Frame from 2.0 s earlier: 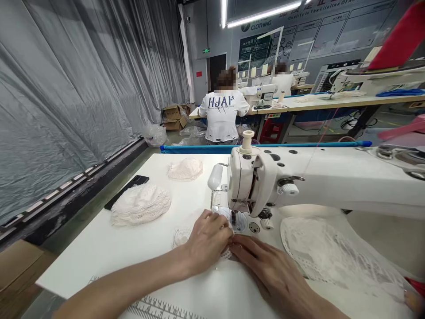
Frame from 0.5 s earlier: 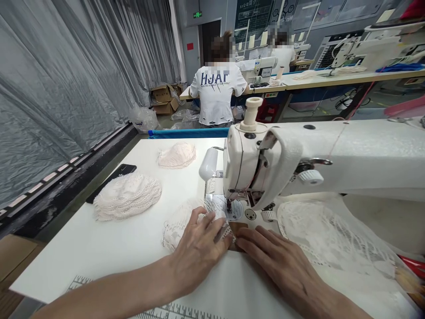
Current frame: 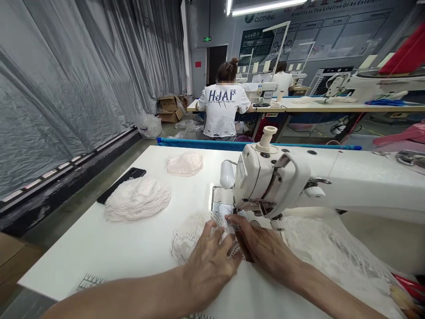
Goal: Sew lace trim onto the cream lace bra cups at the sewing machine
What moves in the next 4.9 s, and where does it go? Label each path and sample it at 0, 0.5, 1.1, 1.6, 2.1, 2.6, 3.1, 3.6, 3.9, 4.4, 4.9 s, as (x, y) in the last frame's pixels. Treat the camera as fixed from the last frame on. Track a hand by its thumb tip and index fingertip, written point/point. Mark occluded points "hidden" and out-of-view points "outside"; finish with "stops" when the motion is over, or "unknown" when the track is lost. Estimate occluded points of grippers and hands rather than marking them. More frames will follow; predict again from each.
cream lace bra cup: (196, 237) (196, 234) (196, 235) (196, 233) (197, 232) (197, 231) (197, 231) (201, 213) (203, 205) stops
left hand: (232, 254)/(236, 254) (233, 258)/(234, 244) (230, 255)/(237, 241) (232, 254)/(241, 238) (234, 255)/(240, 242) (234, 253)/(242, 247) (235, 256)/(242, 247) (230, 224)/(236, 225) (228, 221)/(234, 223) (230, 228)/(239, 229) (232, 232)/(238, 232)
right hand: (248, 239)/(231, 217) (247, 233)/(232, 215) (249, 237)/(232, 216) (262, 263)/(244, 256) (262, 265)/(245, 261) (263, 264)/(247, 263) (264, 265)/(247, 260) (263, 248)/(240, 235) (263, 247)/(241, 230) (263, 249)/(241, 231) (262, 252)/(240, 237)

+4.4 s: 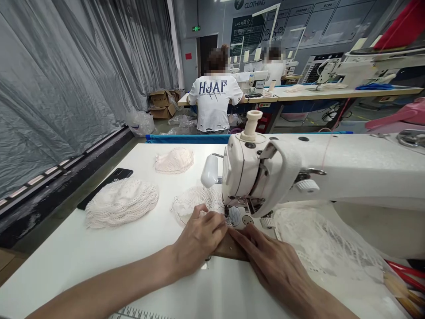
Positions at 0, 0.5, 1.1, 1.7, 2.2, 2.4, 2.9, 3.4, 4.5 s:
cream lace bra cup: (195, 204) (195, 204) (195, 198) (191, 198) (260, 251) (316, 294) (336, 281) stops
cream lace bra cup: (322, 244) (322, 244) (322, 244) (322, 244) (339, 252) hidden (225, 318) outside (224, 280)
left hand: (220, 226)/(229, 227) (222, 230)/(229, 230) (217, 221)/(228, 222) (213, 219)/(220, 207) unknown
right hand: (254, 246)/(231, 229) (253, 250)/(230, 235) (254, 246)/(231, 233) (253, 258)/(236, 250) (347, 251)/(350, 266) unknown

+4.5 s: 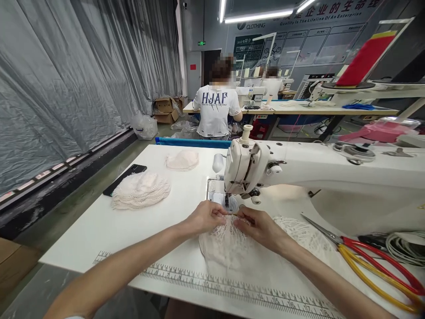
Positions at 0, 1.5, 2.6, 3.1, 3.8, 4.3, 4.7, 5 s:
cream lace bra cup: (226, 244) (231, 217) (234, 213) (234, 216) (234, 213) (233, 212) (232, 208) (227, 202)
right hand: (235, 219)/(245, 226) (236, 208)/(236, 204) (237, 224)/(235, 229) (240, 235)/(236, 239) (242, 238)/(234, 243) (237, 242)/(233, 243) (234, 242)/(232, 217) (232, 227)/(231, 203)

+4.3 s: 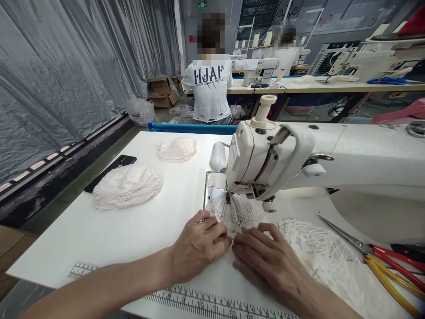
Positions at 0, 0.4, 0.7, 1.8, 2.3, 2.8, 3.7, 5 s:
cream lace bra cup: (236, 215) (234, 210) (228, 201) (227, 196) (219, 185) (202, 233) (195, 247) (205, 204)
left hand: (225, 236)/(230, 239) (225, 225)/(229, 226) (227, 216)/(230, 213) (215, 212)/(223, 210) (214, 197)/(215, 207) (197, 251)/(203, 252) (213, 213)/(221, 209) unknown
right hand: (239, 254)/(234, 253) (236, 255)/(234, 220) (234, 233)/(233, 202) (239, 239)/(237, 220) (239, 222)/(239, 207) (248, 244)/(234, 243) (245, 236)/(234, 237) (233, 236)/(230, 219)

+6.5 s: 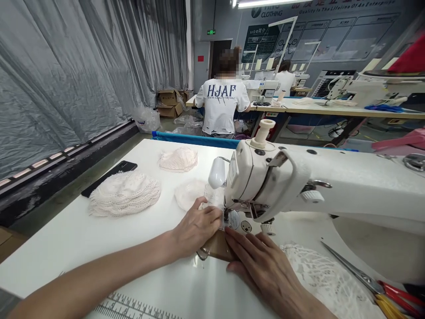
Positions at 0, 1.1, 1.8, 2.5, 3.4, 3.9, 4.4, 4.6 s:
cream lace bra cup: (198, 198) (181, 258) hidden outside outside outside outside outside
left hand: (216, 222)/(219, 229) (169, 305)/(169, 291) outside outside outside outside outside outside
right hand: (228, 261)/(225, 237) (182, 286)/(189, 295) unknown

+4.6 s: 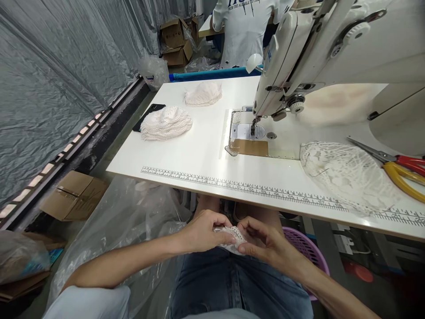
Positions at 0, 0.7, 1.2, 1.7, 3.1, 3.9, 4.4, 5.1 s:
cream lace bra cup: (232, 238) (228, 238) (229, 236) (238, 234) (277, 166) stops
left hand: (237, 240)/(233, 240) (232, 244)/(227, 240) (225, 238)/(224, 235) (241, 247)/(237, 239) (237, 156)/(260, 163) stops
right hand: (238, 244)/(240, 239) (237, 244)/(243, 251) (237, 246)/(241, 253) (243, 238)/(253, 242) (269, 141)/(264, 147) (270, 141)/(267, 146) (261, 140)/(263, 145) (267, 138)/(261, 143)

